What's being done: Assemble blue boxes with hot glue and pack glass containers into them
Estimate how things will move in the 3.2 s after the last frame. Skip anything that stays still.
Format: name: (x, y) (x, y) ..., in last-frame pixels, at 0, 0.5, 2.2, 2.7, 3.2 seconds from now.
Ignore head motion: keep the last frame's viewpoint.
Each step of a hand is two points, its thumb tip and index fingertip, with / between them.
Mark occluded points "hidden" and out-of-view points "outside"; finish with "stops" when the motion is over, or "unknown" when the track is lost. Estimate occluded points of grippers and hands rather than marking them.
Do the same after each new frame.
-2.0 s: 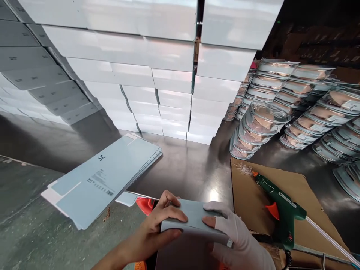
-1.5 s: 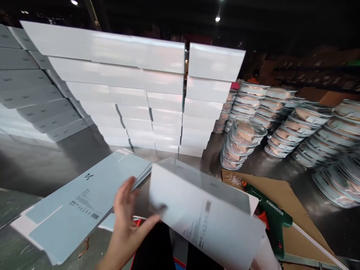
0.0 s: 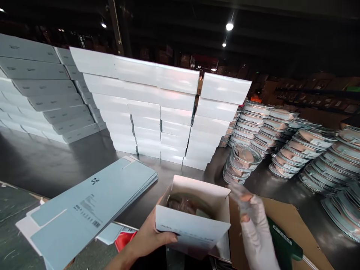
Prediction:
light blue cardboard box: (193, 218) (191, 218) (200, 217) (199, 213) (195, 209)
green hot glue gun: (284, 244) (284, 244) (226, 222) (265, 221) (266, 231)
left hand: (178, 237)/(178, 194) (164, 213)/(169, 203) (198, 215)/(200, 194) (188, 211)/(191, 193) (180, 224)/(188, 200)
right hand: (238, 216)/(234, 199) (216, 220)/(224, 197) (220, 227)/(216, 220) (257, 226)/(245, 232) (257, 229)/(262, 205)

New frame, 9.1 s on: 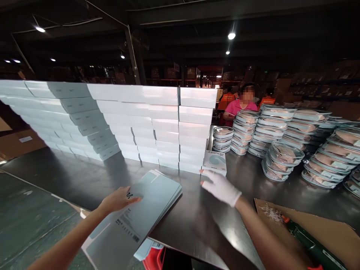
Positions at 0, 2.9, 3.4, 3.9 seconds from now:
light blue cardboard box: (134, 216) outside outside outside
green hot glue gun: (312, 246) outside outside outside
left hand: (139, 194)/(131, 191) outside outside outside
right hand: (202, 184)/(198, 175) outside unknown

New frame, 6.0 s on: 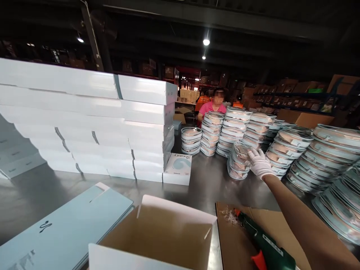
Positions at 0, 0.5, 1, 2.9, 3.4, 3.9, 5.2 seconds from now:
light blue cardboard box: hidden (167, 237) (167, 259) (172, 268) (174, 260) (164, 269) hidden
clear oval Sbeauty container: (243, 154) (218, 180) (162, 241) hidden hidden hidden hidden
green hot glue gun: (267, 246) (267, 246) hidden (205, 253) (238, 250) (263, 254) (263, 254)

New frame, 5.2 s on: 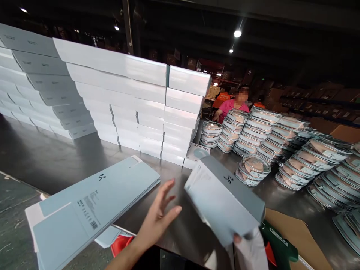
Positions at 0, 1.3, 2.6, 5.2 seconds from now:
light blue cardboard box: (94, 204) (107, 204) (227, 229) outside
left hand: (176, 203)/(174, 184) (119, 165)/(110, 169) (194, 239)/(191, 191) outside/(172, 261)

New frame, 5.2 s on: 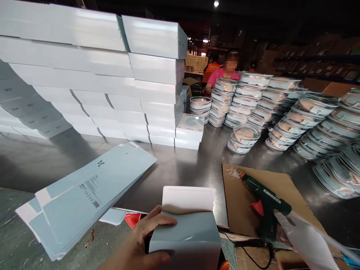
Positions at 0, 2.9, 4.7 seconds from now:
light blue cardboard box: (186, 234) (187, 186) (197, 185)
clear oval Sbeauty container: (245, 135) (180, 177) hidden
green hot glue gun: (269, 201) (269, 201) (214, 194)
left hand: (166, 255)/(170, 223) (164, 213)/(166, 173) (193, 192)/(195, 173)
right hand: (269, 203)/(267, 207) (223, 195)/(213, 171) (208, 205)/(210, 204)

